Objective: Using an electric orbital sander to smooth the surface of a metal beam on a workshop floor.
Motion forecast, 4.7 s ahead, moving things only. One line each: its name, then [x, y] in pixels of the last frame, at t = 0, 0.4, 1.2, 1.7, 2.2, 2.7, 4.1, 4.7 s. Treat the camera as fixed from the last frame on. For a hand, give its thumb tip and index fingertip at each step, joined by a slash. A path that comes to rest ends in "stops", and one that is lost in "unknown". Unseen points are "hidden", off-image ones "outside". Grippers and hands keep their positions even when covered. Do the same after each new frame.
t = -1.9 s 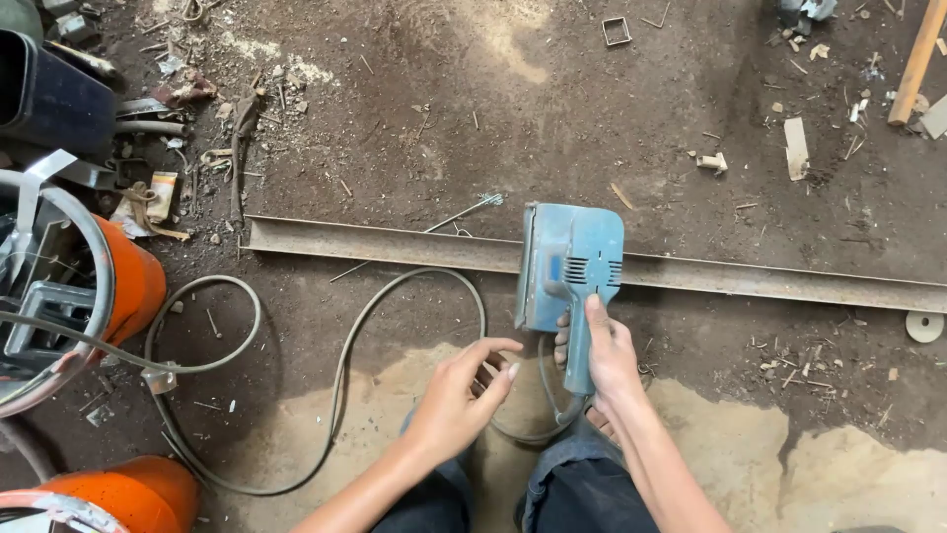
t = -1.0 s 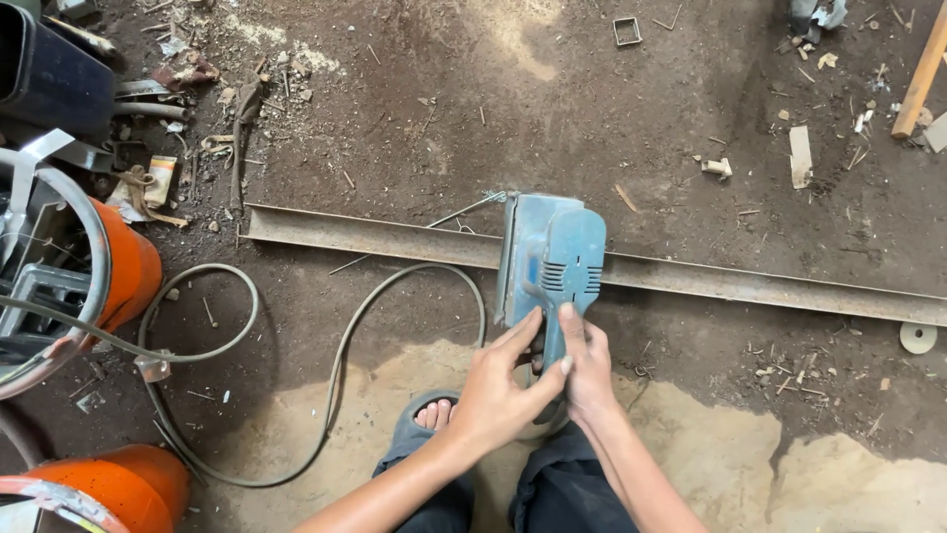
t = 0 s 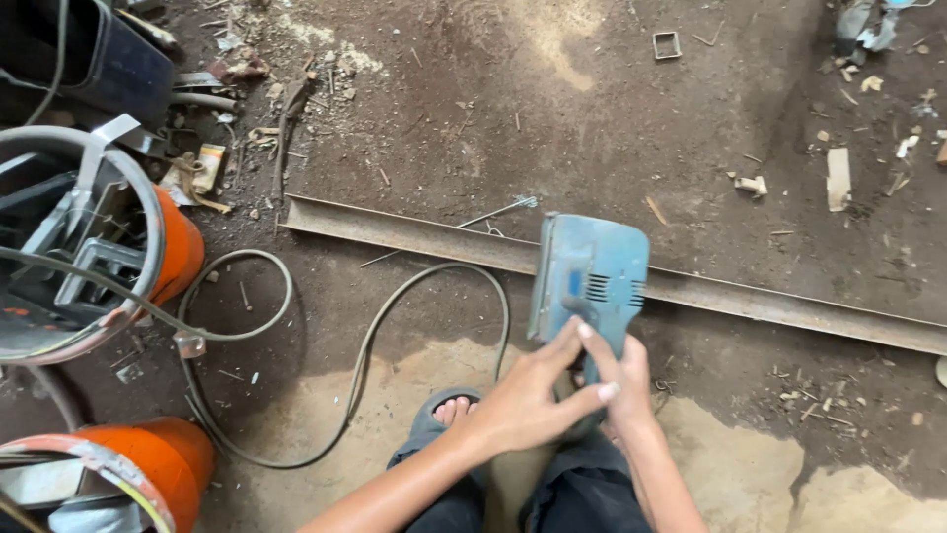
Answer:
blue electric orbital sander: [593, 289] [712, 290] [758, 310] [791, 324] [697, 299] [716, 322] [679, 322] [650, 316]
long rusty metal beam: [654, 286] [654, 286] [654, 286] [654, 286] [654, 286] [621, 279] [606, 259] [723, 283]
grey power cord: [379, 317] [379, 317] [387, 436] [393, 383] [406, 349] stops
left hand: [605, 388]/[593, 328] [467, 319]/[472, 292] [298, 490]/[327, 491] [328, 443]/[343, 433] [424, 263]/[423, 207] [417, 273]/[414, 230] [365, 240]/[330, 218] [468, 274]/[436, 254]
right hand: [583, 330]/[579, 331] [687, 328]/[684, 322] unknown

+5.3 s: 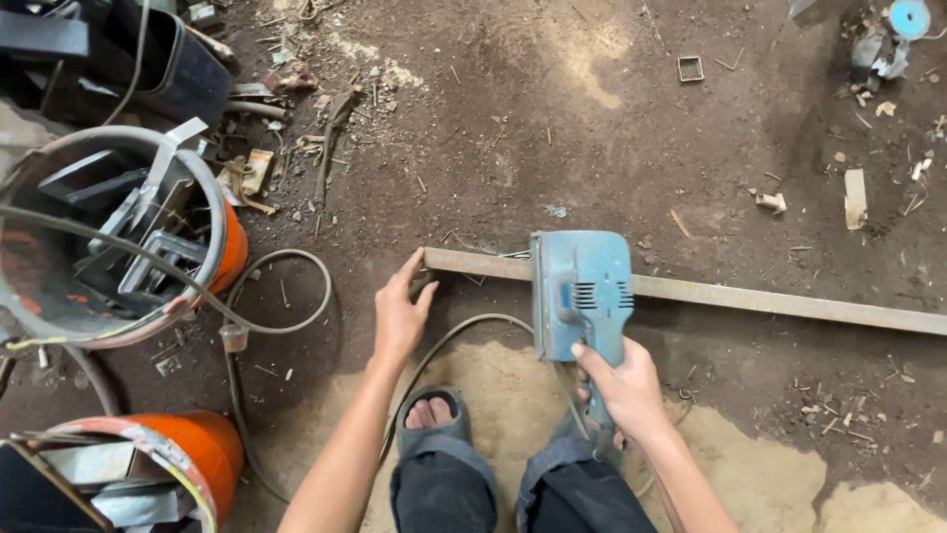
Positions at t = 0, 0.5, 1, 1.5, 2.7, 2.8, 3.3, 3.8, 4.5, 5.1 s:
blue electric orbital sander: [583, 299] [488, 280] [473, 277] [468, 254] [450, 247] [449, 245] [441, 246] [464, 237] [451, 245] [450, 241]
left hand: [433, 287]/[421, 248] [399, 303]/[397, 258] [397, 305]/[402, 280] [375, 316]/[376, 282] [387, 316]/[391, 291] [385, 316]/[389, 291] [384, 308]/[394, 286] [415, 296]/[399, 242] [449, 302]/[431, 217] [455, 299]/[430, 211]
right hand: [576, 345]/[579, 354] [494, 303]/[491, 330] [464, 327]/[482, 316] [452, 280]/[470, 295] [434, 267]/[451, 291] [434, 267]/[452, 289] [427, 264]/[446, 289] [448, 258]/[468, 284] [422, 269]/[440, 297] [421, 267]/[435, 288]

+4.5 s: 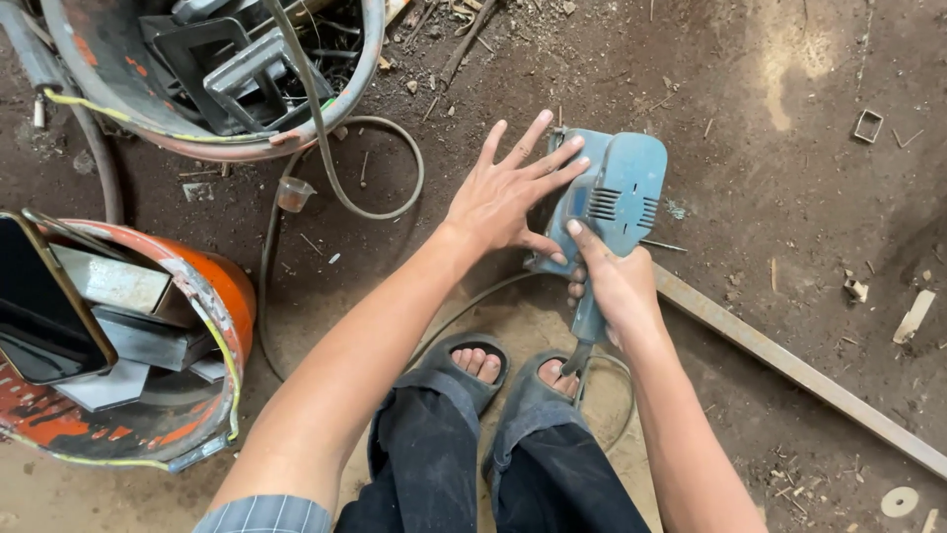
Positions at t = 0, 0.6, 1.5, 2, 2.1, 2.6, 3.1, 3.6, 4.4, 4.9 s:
blue electric orbital sander: [605, 207] [605, 202] [608, 198] [608, 202] [608, 197] [670, 232] [606, 195] [614, 178] [648, 180] [648, 185]
left hand: [561, 263]/[588, 164] [559, 260]/[586, 155] [563, 257]/[585, 153] [561, 259]/[582, 157] [562, 253]/[586, 151] [508, 269]/[509, 170] [489, 245]/[506, 178] [485, 235]/[496, 181] [481, 238]/[487, 187] [487, 238]/[494, 190]
right hand: [570, 221]/[569, 257] [572, 219]/[577, 248] [576, 217]/[578, 252] [574, 219]/[576, 254] [576, 216]/[576, 250] [648, 238]/[636, 273] [578, 211]/[575, 245] [584, 188]/[577, 223] [617, 196]/[601, 228] [613, 198]/[596, 230]

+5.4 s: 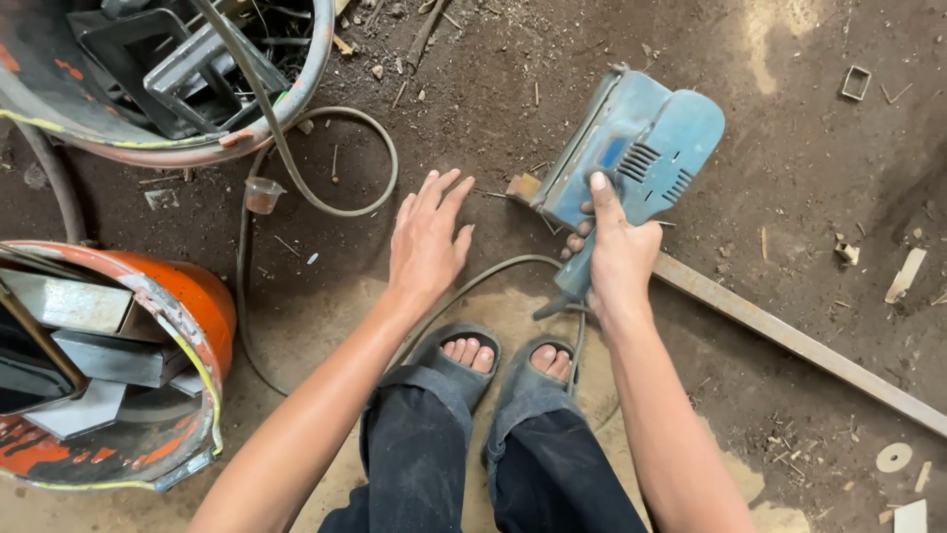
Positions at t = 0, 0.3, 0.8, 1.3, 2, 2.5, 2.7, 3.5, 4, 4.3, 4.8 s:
blue electric orbital sander: [632, 163] [629, 156] [619, 143] [617, 138] [604, 140] [597, 134] [598, 133] [586, 136] [566, 170] [568, 168] [577, 179]
left hand: [467, 231]/[470, 181] [463, 229]/[466, 181] [464, 231]/[466, 183] [463, 232]/[465, 184] [461, 233]/[463, 185] [459, 232]/[463, 189] [456, 233]/[461, 194] [453, 231]/[458, 193] [446, 230]/[450, 192] [500, 215]/[488, 149] [562, 232]/[547, 142]
right hand: [595, 177]/[581, 211] [589, 176]/[577, 213] [577, 172]/[569, 205] [575, 174]/[567, 204] [563, 175]/[561, 205] [557, 173]/[560, 203] [561, 173]/[562, 202] [563, 189]/[576, 215] [568, 216]/[587, 234] [572, 218]/[586, 232] [567, 228]/[587, 241]

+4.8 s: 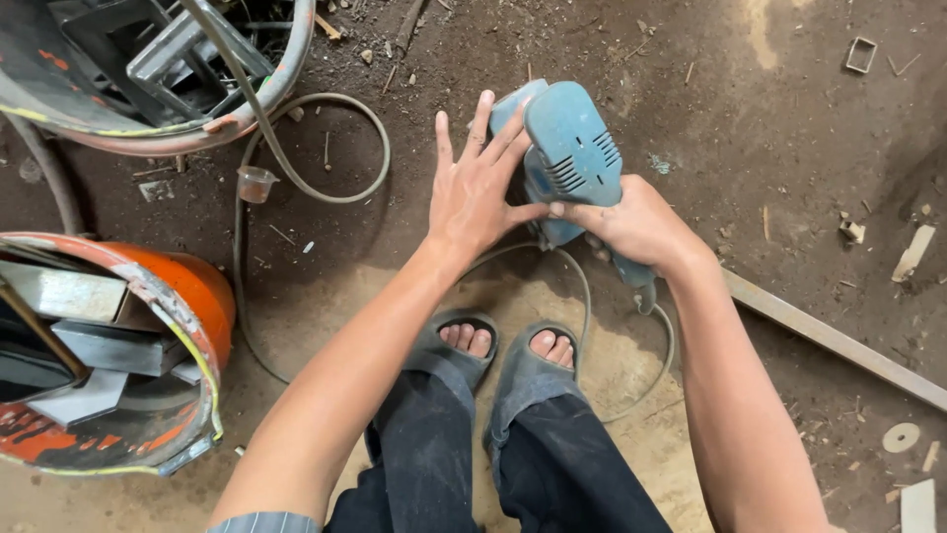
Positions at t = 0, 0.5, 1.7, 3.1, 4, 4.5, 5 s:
blue electric orbital sander: [565, 160] [572, 165] [576, 172] [616, 192] [700, 199] [612, 199] [591, 167]
left hand: [553, 215]/[535, 123] [518, 183]/[570, 111] [505, 172]/[573, 117] [486, 491]/[477, 480] [475, 427]/[483, 423] [438, 318]/[436, 304] [535, 246]/[543, 110]
right hand: [554, 209]/[576, 222] [539, 189]/[552, 220] [533, 186]/[533, 203] [606, 223]/[609, 252] [683, 234]/[677, 263] [612, 205]/[595, 251] [589, 171]/[567, 228]

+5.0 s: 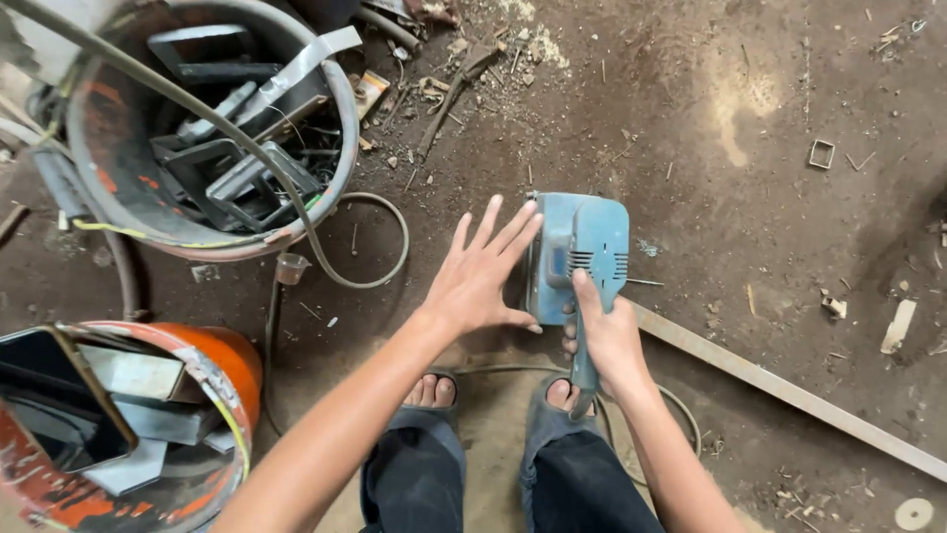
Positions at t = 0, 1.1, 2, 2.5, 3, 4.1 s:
blue electric orbital sander: [582, 264] [572, 260] [568, 254] [571, 230] [574, 216] [582, 231]
left hand: [535, 329]/[540, 218] [550, 316]/[555, 208] [549, 308]/[546, 206] [550, 281]/[544, 177] [549, 265]/[550, 164] [556, 283]/[562, 182]
right hand: [579, 268]/[563, 313] [555, 264]/[547, 310] [552, 261]/[546, 308] [556, 230]/[540, 256] [562, 220]/[550, 265] [573, 230]/[551, 273]

